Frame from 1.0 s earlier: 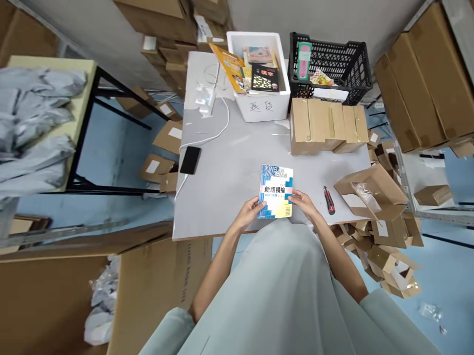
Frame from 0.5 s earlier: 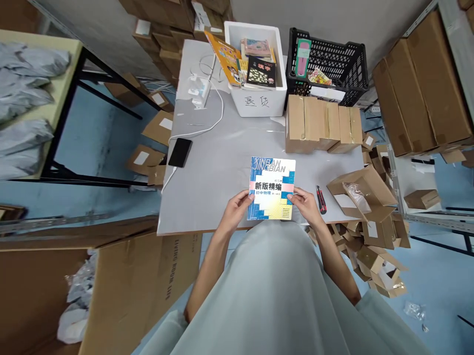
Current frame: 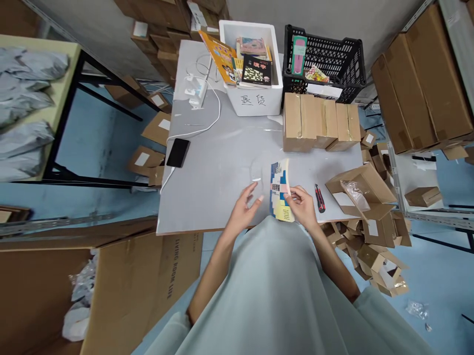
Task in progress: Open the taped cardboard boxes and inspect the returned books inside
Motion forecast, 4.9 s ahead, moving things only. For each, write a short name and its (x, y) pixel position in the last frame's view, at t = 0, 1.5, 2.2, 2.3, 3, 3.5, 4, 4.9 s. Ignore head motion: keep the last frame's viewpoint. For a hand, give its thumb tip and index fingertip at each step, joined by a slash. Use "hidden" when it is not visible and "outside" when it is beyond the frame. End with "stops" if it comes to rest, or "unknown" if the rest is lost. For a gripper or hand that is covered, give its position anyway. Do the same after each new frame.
blue, white and yellow book: (281, 190) (268, 196) (279, 192) (279, 192) (276, 183) (267, 197) stops
left hand: (265, 196)/(260, 184) (259, 198)/(262, 191) (259, 195)/(257, 186) (261, 198)/(264, 192) (275, 209)/(278, 204) (255, 204)/(259, 199) (258, 205)/(262, 200) (261, 204)/(261, 203)
right hand: (283, 194)/(281, 191) (290, 197)/(291, 189) (291, 196)/(285, 192) (291, 196)/(285, 192) (279, 194)/(274, 194) (287, 204)/(277, 200) (290, 204)/(280, 197) (286, 202)/(291, 185)

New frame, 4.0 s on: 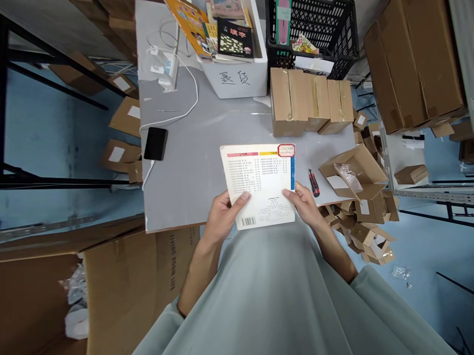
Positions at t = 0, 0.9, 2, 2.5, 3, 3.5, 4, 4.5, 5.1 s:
blue, white and yellow book: (261, 185) (258, 185) (267, 191) (269, 181) (295, 182) (278, 180) (270, 177) (263, 167) (244, 106)
left hand: (248, 193)/(253, 188) (252, 192)/(253, 191) (246, 187)/(246, 191) (247, 186)/(248, 182) (272, 190)/(275, 184) (245, 183)/(257, 171) (247, 173)/(247, 177) (248, 180)/(248, 167) (220, 110)/(220, 99)
right hand: (283, 190)/(272, 183) (279, 188)/(283, 170) (278, 196)/(275, 189) (281, 179)/(279, 179) (279, 173)/(273, 187) (284, 172)/(282, 177) (279, 171)/(282, 172) (271, 174)/(271, 170) (253, 112)/(253, 107)

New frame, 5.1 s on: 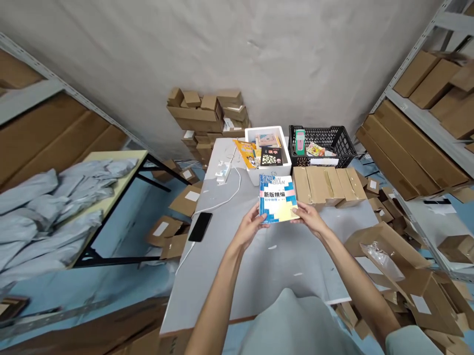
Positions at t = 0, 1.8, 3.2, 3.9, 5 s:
blue, white and yellow book: (278, 198) (272, 157) stops
open cardboard box with plastic wrap: (385, 261) (373, 255) (422, 249) (430, 298) (430, 298)
left hand: (268, 215)/(266, 202) (364, 251)/(355, 240) (447, 250)/(439, 238) (365, 303)/(355, 291) (341, 226)/(334, 218)
right hand: (290, 212)/(289, 205) (409, 294)/(400, 286) outside (411, 292)/(397, 286) (364, 214)/(362, 210)

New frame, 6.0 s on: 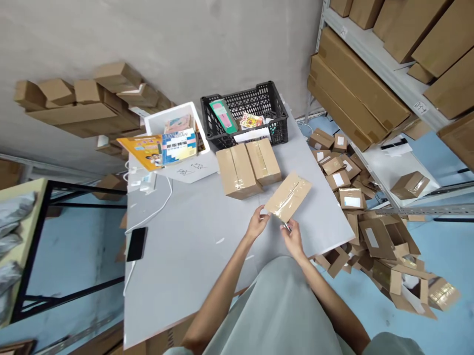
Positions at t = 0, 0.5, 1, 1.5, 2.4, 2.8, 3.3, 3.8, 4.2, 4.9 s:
narrow taped cardboard box: (287, 198) (229, 247) (219, 256) (217, 260) (217, 260) (217, 260) (217, 263) (235, 264) (241, 257) (247, 257)
medium taped cardboard box: (264, 162) (264, 162) (264, 162) (264, 162) (288, 152) stops
large taped cardboard box: (237, 171) (237, 171) (237, 171) (237, 171) (263, 163) stops
red and black utility knife: (287, 227) (287, 227) (287, 227) (287, 227) (287, 227) (287, 227) (287, 227) (287, 227) (294, 238) (290, 239)
left hand: (271, 213)/(266, 205) (206, 259)/(205, 248) (204, 269)/(205, 259) (215, 219)/(205, 211) (262, 181)/(254, 172) (262, 209)/(253, 196) (198, 284)/(197, 273) (221, 289)/(223, 275) (220, 283)/(220, 272) (227, 280)/(221, 262)

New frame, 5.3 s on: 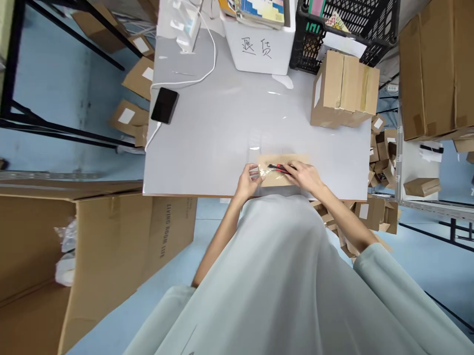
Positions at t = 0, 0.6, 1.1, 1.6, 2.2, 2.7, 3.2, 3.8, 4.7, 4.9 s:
narrow taped cardboard box: (284, 171) (284, 170) (284, 170) (288, 171) stops
red and black utility knife: (281, 169) (271, 169) (274, 169) (320, 173) (332, 172) (318, 174) (319, 173) (307, 172) (325, 175) (305, 173)
left hand: (263, 177)/(257, 166) (264, 177)/(257, 168) (263, 177)/(261, 165) (268, 176)/(267, 165) (287, 184)/(289, 171) (286, 188)/(287, 175) (287, 188)/(289, 174) (287, 188)/(289, 174) (283, 184)/(276, 151) (274, 189)/(271, 155)
right hand: (286, 174)/(282, 166) (278, 172)/(271, 170) (282, 170)/(279, 172) (326, 176)/(316, 173) (328, 176)/(328, 171) (314, 175)/(312, 175) (316, 173)/(313, 173) (311, 174)/(303, 172) (330, 179)/(323, 172) (306, 177)/(300, 172)

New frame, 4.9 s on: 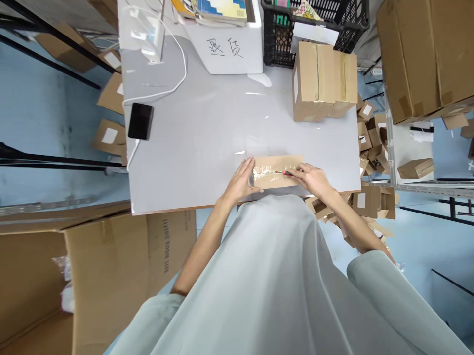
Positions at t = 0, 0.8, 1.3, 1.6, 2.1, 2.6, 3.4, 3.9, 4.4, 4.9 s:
red and black utility knife: (290, 173) (270, 173) (316, 172) (320, 172) (309, 174) (291, 174) (272, 173) (272, 173) (317, 170) (325, 172)
left hand: (263, 192)/(255, 157) (263, 192)/(255, 157) (263, 192)/(257, 158) (262, 191)/(268, 173) (261, 189)/(268, 179) (267, 190)/(270, 175) (266, 186)/(260, 158) (265, 187)/(260, 157) (266, 186)/(262, 159) (275, 191)/(275, 161)
right hand: (293, 176)/(287, 171) (278, 172)/(273, 173) (322, 172)/(315, 171) (320, 174)/(317, 168) (303, 177)/(305, 171) (292, 177)/(290, 170) (279, 175)/(272, 172) (279, 175)/(272, 172) (301, 172)/(299, 174) (321, 173)/(320, 174)

